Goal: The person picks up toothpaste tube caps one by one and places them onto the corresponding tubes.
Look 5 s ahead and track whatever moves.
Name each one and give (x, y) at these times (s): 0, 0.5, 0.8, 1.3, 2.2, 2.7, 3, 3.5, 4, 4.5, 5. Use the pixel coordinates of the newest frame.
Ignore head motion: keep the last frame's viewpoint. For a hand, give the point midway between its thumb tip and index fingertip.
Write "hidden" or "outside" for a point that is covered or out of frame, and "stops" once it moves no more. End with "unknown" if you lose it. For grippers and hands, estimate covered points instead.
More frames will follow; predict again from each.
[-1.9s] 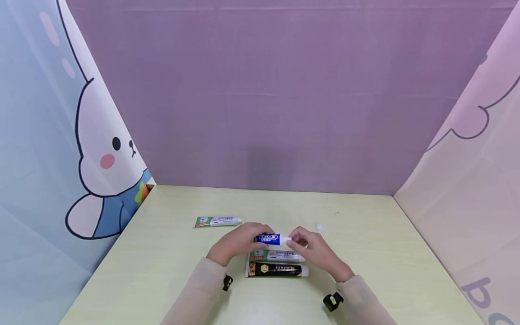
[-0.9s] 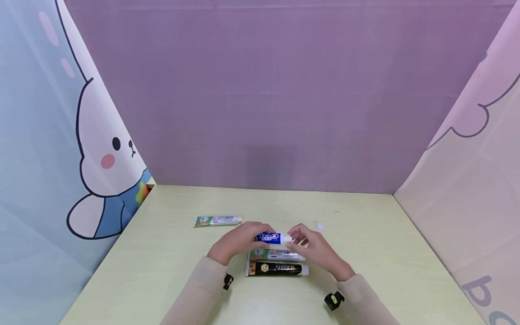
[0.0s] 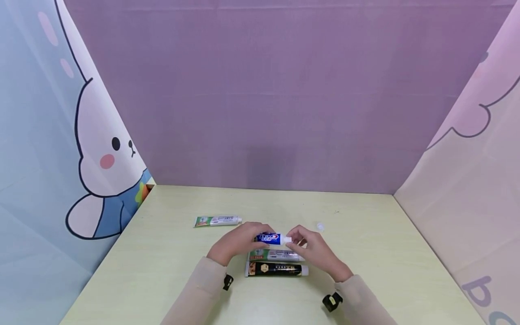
left hand: (272, 243) (272, 243) (272, 243) (271, 244) (270, 244) (271, 244) (271, 243) (270, 241) (271, 241) (263, 241) (253, 241)

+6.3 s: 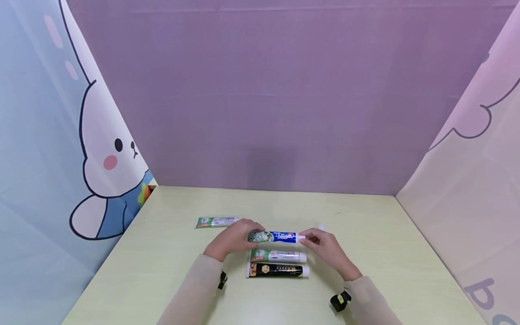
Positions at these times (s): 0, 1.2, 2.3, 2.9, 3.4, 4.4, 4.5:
left hand: (260, 239) (263, 242) (261, 239) (246, 227) (235, 222) (228, 223) (228, 223)
right hand: (298, 239) (298, 244) (299, 241) (306, 236) (313, 231) (320, 228) (320, 228)

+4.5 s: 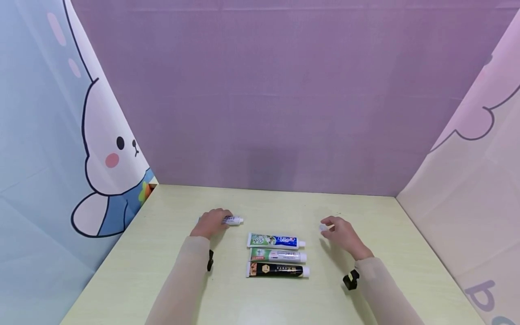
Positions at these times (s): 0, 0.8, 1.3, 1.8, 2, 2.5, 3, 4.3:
green and white toothpaste tube: (224, 220) (229, 220) (232, 218) (235, 219) (237, 220) (242, 222) (247, 225) (259, 230)
white toothpaste cap: (323, 227) (323, 227) (323, 227) (324, 229) (323, 229) (322, 231) (318, 232) (305, 234)
left hand: (229, 222) (234, 222) (237, 221) (241, 221) (243, 222) (247, 224) (254, 227) (265, 232)
right hand: (321, 228) (320, 229) (320, 230) (321, 231) (322, 232) (320, 233) (318, 234) (303, 237)

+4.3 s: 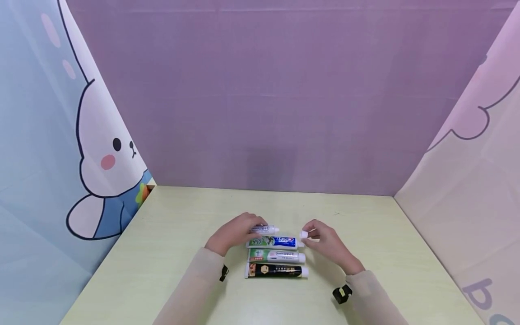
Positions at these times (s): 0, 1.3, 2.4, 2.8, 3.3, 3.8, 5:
green and white toothpaste tube: (257, 230) (266, 236) stops
white toothpaste cap: (304, 235) (290, 238) stops
right hand: (301, 237) (288, 241) stops

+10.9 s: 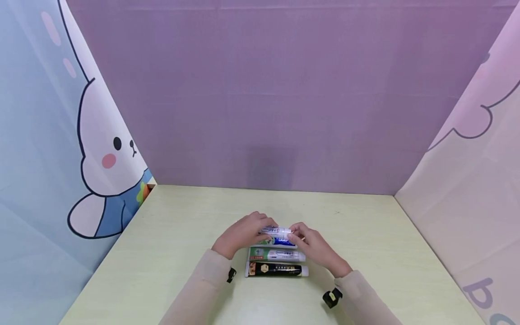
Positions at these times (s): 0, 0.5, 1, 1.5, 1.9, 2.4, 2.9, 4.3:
white toothpaste cap: (289, 233) (289, 232) (292, 231) (300, 229) (301, 229) (301, 225) (300, 223) (297, 231)
left hand: (273, 234) (274, 235) (272, 233) (258, 231) (255, 230) (256, 225) (256, 224) (255, 229)
right hand: (287, 235) (284, 235) (287, 233) (296, 232) (298, 231) (297, 227) (296, 226) (293, 234)

